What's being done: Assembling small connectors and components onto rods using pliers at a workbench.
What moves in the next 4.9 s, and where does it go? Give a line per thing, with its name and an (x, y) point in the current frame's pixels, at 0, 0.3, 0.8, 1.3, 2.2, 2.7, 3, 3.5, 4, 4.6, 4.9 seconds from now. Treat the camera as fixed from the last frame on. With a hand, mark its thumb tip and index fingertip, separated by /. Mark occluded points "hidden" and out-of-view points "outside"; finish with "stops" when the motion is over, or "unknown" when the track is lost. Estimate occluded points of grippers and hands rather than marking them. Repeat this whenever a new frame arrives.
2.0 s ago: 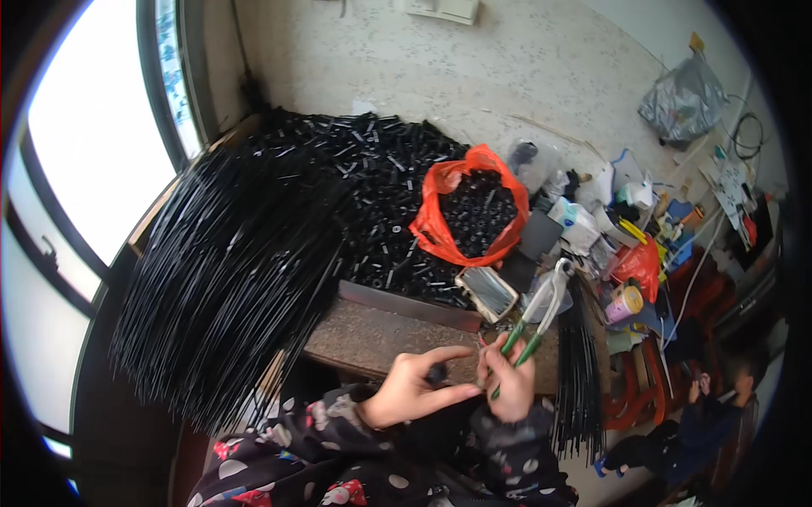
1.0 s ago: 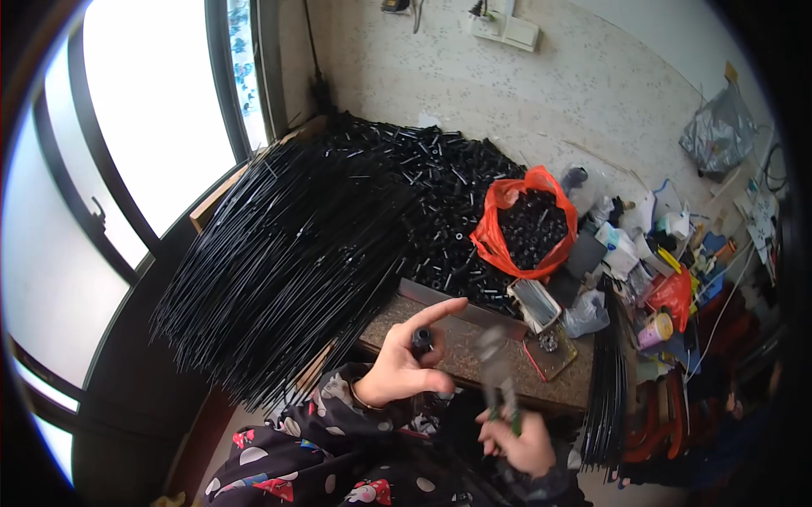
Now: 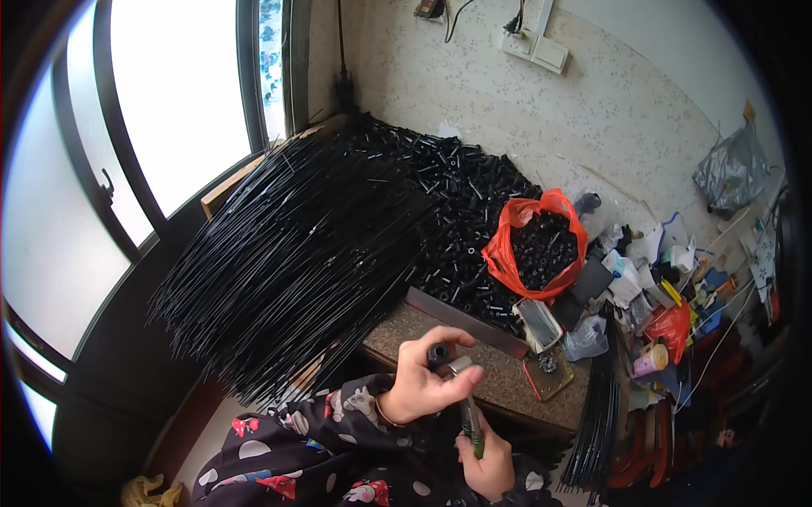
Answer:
green-handled pliers: (468, 406) (490, 381) (505, 376) (519, 382) stops
black rod assembly with round hub: (438, 355) (439, 356) (427, 339) (647, 350) hidden hidden hidden hidden hidden hidden hidden
bundle of thin black rods: hidden hidden hidden hidden hidden (309, 228) (291, 209) (272, 183) (367, 94) (499, 240) (511, 258)
left hand: (480, 373)/(473, 344) (477, 362)/(480, 334) (453, 350)/(458, 305) (478, 376)/(488, 345) (311, 253)/(304, 246) (310, 245)/(295, 244) (291, 233)/(270, 239) (271, 202)/(255, 199) (368, 133)/(369, 135) (514, 264)/(510, 255) (533, 277)/(529, 267)
right hand: (460, 437)/(470, 412) (483, 413)/(486, 401) (487, 399)/(508, 380) (629, 403)/(646, 391) (649, 494)/(643, 433) unknown

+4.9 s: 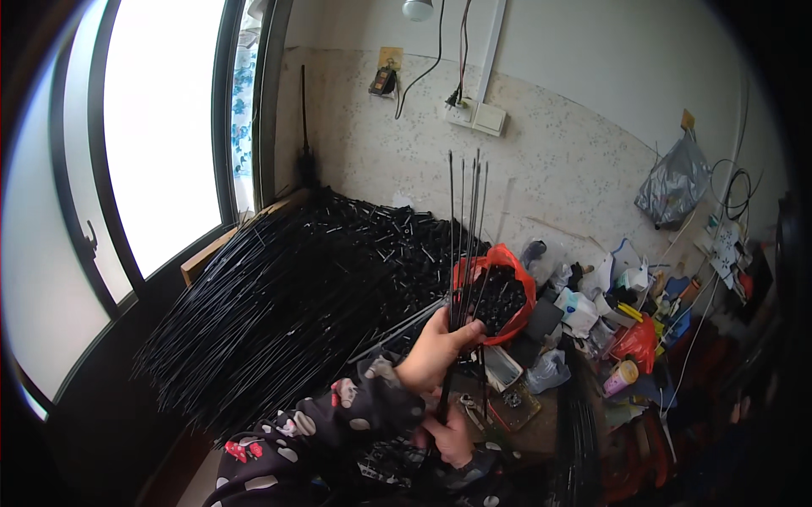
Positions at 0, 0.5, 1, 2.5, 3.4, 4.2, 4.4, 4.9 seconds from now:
bundle of thin black rods: (458, 311) (444, 326) (450, 324) (444, 367) (433, 399) (427, 399) stops
left hand: (477, 323)/(474, 315) (462, 343)/(469, 332) (460, 340)/(469, 333) (457, 383)/(465, 379) (415, 450)/(434, 444) (416, 454)/(428, 450) stops
right hand: (426, 413)/(441, 385) (416, 443)/(415, 425) (422, 445)/(420, 432) (437, 431)/(425, 421) (471, 383)/(449, 387) (461, 321)/(471, 312) (455, 314)/(457, 314) (454, 317)/(460, 309)

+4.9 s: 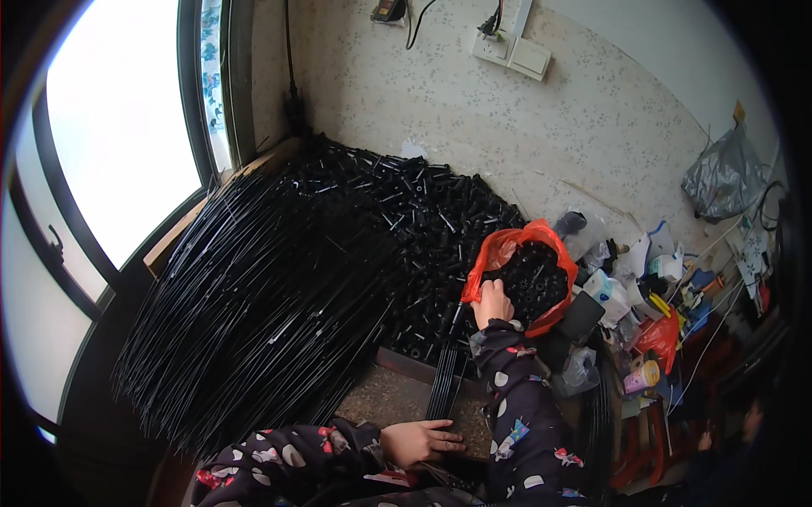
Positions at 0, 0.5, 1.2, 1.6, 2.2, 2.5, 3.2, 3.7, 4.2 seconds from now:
bundle of thin black rods: (440, 399) (441, 400) (443, 396) (444, 400) (444, 404) (444, 416) (477, 416) (467, 416) (457, 416)
left hand: (427, 469)/(441, 461) (427, 468)/(439, 460) (426, 467)/(439, 457) (427, 470)/(453, 458) (438, 463)/(459, 449) (434, 464)/(447, 455) (465, 471)/(480, 460) (477, 451)/(482, 440) (486, 464)/(496, 448)
right hand: (476, 299)/(484, 289) (467, 301)/(466, 298) (469, 297)/(478, 290) (464, 299)/(466, 298) (446, 465)/(442, 449) (456, 478)/(448, 459) (516, 361)/(519, 364) (518, 414)/(518, 408) (515, 467)/(515, 457)

